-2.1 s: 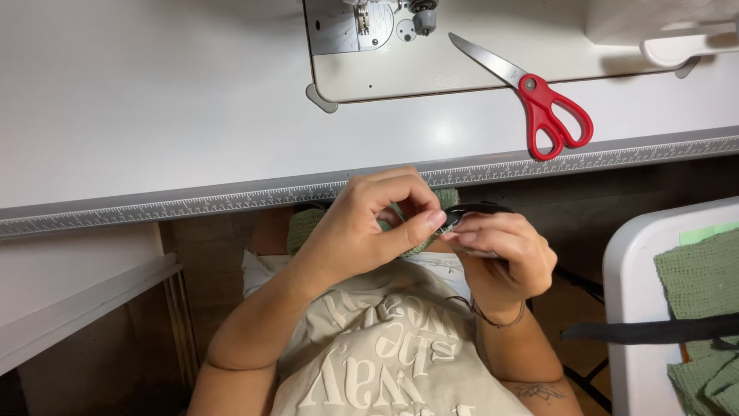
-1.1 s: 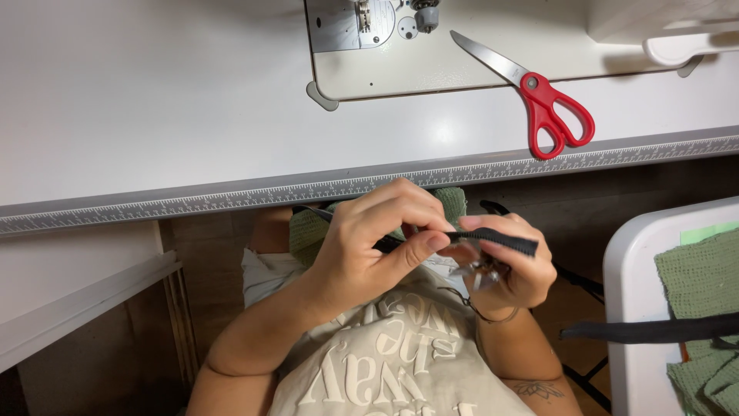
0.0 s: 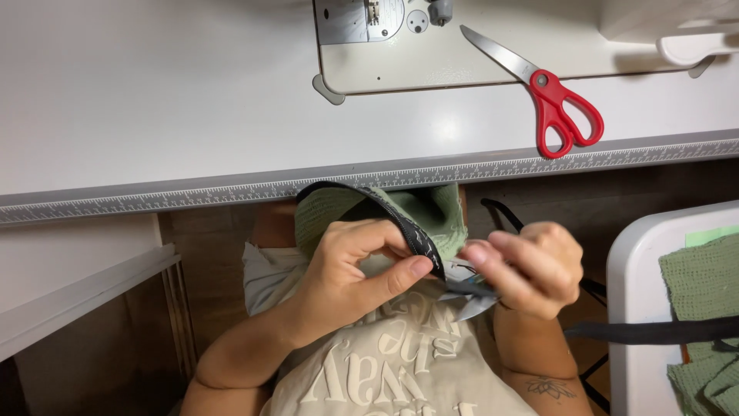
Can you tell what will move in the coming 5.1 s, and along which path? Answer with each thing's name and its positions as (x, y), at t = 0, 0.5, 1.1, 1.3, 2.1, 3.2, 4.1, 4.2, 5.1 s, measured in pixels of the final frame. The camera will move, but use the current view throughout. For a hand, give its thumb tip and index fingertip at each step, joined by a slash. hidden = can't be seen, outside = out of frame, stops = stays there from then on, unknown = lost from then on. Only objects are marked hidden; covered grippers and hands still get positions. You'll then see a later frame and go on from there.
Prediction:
green waffle-knit fabric piece: (387, 217) (398, 214) (403, 218) (407, 219) (402, 211) (392, 213) stops
black zipper tape: (413, 233) (423, 227) (414, 246) (427, 239) (429, 228) (422, 233) (419, 225) stops
metal thread snips: (476, 296) (489, 301) (488, 333) (542, 305) (535, 295) (503, 275) (496, 269) (495, 267) (491, 262)
left hand: (429, 261)/(418, 264) (457, 253)/(434, 265) (468, 272)/(475, 260) (467, 272)/(468, 256) (465, 252)/(464, 271) (464, 260)/(455, 269) (458, 252)/(450, 262) (459, 252)/(450, 260) (462, 258)/(440, 269)
right hand: (469, 236)/(469, 249) (467, 268)/(482, 259) (481, 292)/(483, 283) (497, 275)/(512, 276) (516, 282)/(561, 265) (489, 271)/(525, 255) (491, 264)/(511, 253) (492, 264)/(512, 253) (487, 266)/(503, 259)

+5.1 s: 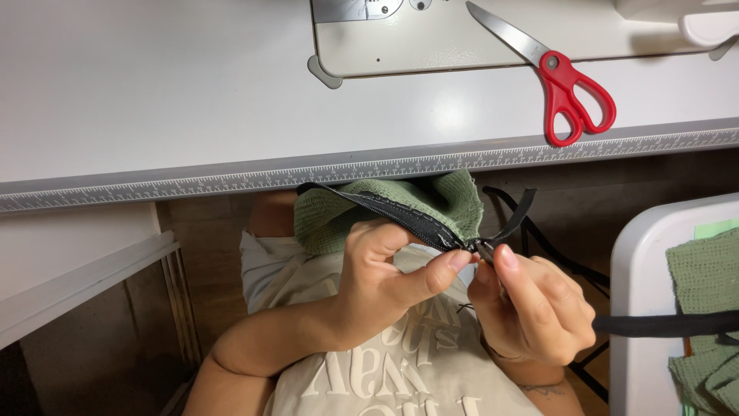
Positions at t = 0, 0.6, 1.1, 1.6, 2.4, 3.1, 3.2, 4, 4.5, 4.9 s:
green waffle-knit fabric piece: (390, 206) (393, 207) (336, 210) (332, 210) (375, 200) (350, 203) (353, 202) (328, 209) (334, 225) (360, 209)
black zipper tape: (418, 223) (428, 215) (470, 241) (449, 232) (422, 207) (420, 189) (422, 188) (435, 193) (437, 217) (462, 242)
metal thread snips: (492, 259) (536, 245) (527, 258) (498, 216) (528, 220) (521, 238) (523, 228) (536, 231) (558, 225) (536, 217)
left hand: (462, 256)/(438, 267) (461, 250)/(455, 241) (477, 239)/(471, 224) (471, 236)/(442, 236) (467, 253)/(418, 239) (438, 219)/(436, 227) (439, 222)/(438, 231) (478, 239)/(430, 214) (455, 257)/(453, 247) (455, 267)/(443, 275)
right hand: (488, 263)/(505, 255) (484, 250)/(596, 210) (502, 266)/(547, 236) (464, 304)/(532, 152) (488, 221)/(483, 228) (475, 226)/(473, 229) (480, 220)/(480, 235) (490, 227)/(485, 233) (509, 221)/(502, 232) (495, 221)/(498, 221)

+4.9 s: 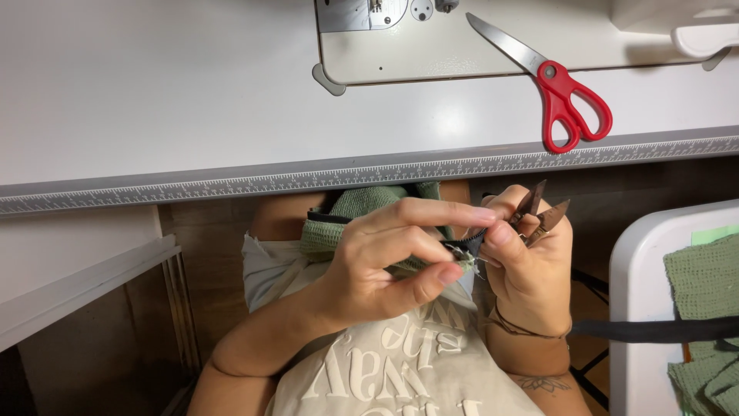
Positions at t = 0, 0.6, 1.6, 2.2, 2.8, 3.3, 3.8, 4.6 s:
green waffle-knit fabric piece: (364, 210) (367, 210) (369, 204) (374, 207) (366, 207) (334, 216) (342, 218) (364, 207)
black zipper tape: (462, 244) (475, 255) (454, 247) (451, 247) (453, 237) (451, 222) (462, 232) (462, 237)
metal thread snips: (533, 220) (554, 286) (513, 292) (492, 285) (524, 286) (536, 238) (540, 232) (520, 294)
left hand: (456, 266)/(444, 275) (449, 271)/(441, 274) (456, 268)/(455, 257) (458, 264)/(444, 266) (463, 254)/(450, 250) (471, 265)/(448, 236) (446, 242)/(449, 242) (453, 258)/(450, 257)
right hand: (494, 223)/(497, 224) (574, 305)/(541, 253) (493, 283)/(525, 249) (486, 268)/(514, 264) (500, 282)/(546, 240) (484, 238)/(538, 238) (484, 242)/(527, 235) (506, 291)/(531, 249)

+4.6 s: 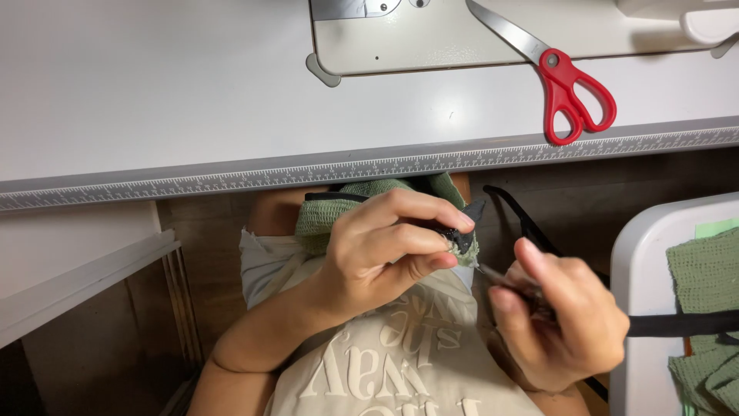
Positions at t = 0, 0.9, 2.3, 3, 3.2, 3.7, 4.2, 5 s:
green waffle-knit fabric piece: (358, 205) (373, 202) (343, 216) (347, 215) (357, 208) (376, 202) stops
black zipper tape: (460, 235) (459, 239) (459, 227) (475, 240) (469, 240) (476, 244) stops
metal thread snips: (520, 291) (494, 283) (499, 226) (551, 233) (519, 205) (504, 283) (499, 282) (491, 270)
left hand: (450, 257)/(447, 255) (457, 272)/(449, 263) (456, 248)/(453, 254) (467, 249)/(462, 249) (458, 261)/(462, 264) (458, 272)/(449, 272) (463, 280)/(452, 281) (465, 275)/(453, 275)
right hand: (505, 288)/(531, 246) (493, 279)/(510, 262) (473, 246)/(501, 210) (509, 243)/(554, 223) (492, 222)/(516, 195) (504, 275)/(526, 255) (512, 275)/(519, 259) (500, 257)/(509, 246)

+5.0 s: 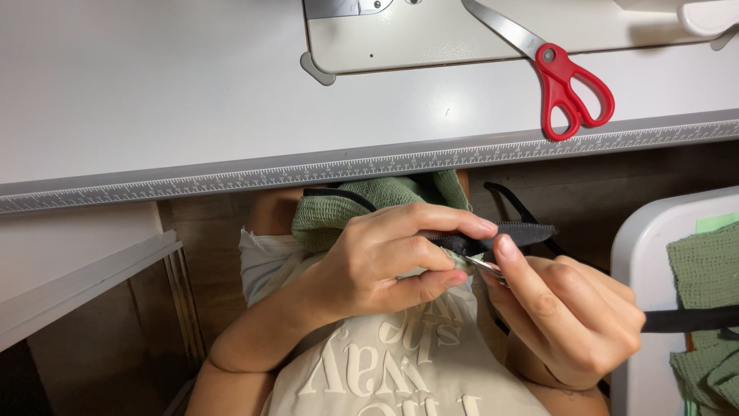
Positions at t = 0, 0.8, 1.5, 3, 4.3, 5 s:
green waffle-knit fabric piece: (375, 200) (332, 214) (370, 195) (381, 196) (406, 223) (403, 200)
black zipper tape: (466, 244) (448, 202) (451, 232) (452, 242) (508, 216) (532, 164)
metal thread snips: (487, 268) (498, 170) (482, 262) (483, 271) (644, 218) (703, 177)
left hand: (460, 273)/(449, 274) (443, 225)/(438, 235) (440, 256)/(426, 260) (447, 267)/(435, 271) (431, 245)/(426, 251) (337, 177)/(330, 198)
right hand: (497, 255)/(505, 244) (468, 185)/(492, 176) (492, 262)/(503, 236) (488, 259)/(497, 251) (583, 199)/(618, 220) (669, 158)/(691, 168)

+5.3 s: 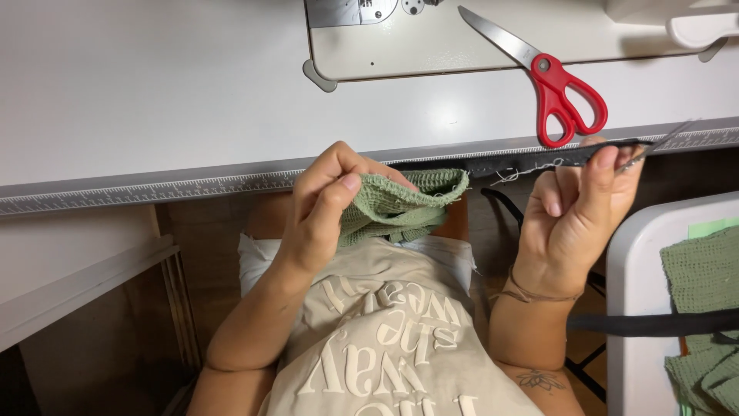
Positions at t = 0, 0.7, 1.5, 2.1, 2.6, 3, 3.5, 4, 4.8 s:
green waffle-knit fabric piece: (402, 205) (348, 203) (365, 202) stops
black zipper tape: (508, 162) (513, 214) (508, 196) (493, 205) (495, 206) (493, 206) (466, 232) (470, 228) (471, 226)
metal thread snips: (649, 150) (668, 207) (547, 274) (485, 271) (484, 269) (475, 264) (485, 275) stops
left hand: (359, 182)/(360, 199) (442, 205)/(444, 199) (432, 257)/(417, 259) (431, 267)/(422, 269) (438, 267)/(425, 273) (442, 269)/(432, 274) (435, 271)/(423, 275) stops
right hand: (605, 153)/(617, 158) (594, 215)/(620, 215) (551, 279)/(555, 254) (475, 262)/(489, 241) (476, 263)/(490, 242) (475, 264)/(480, 247) (467, 270)/(475, 253) (472, 263)/(478, 247) (476, 263)/(480, 248)

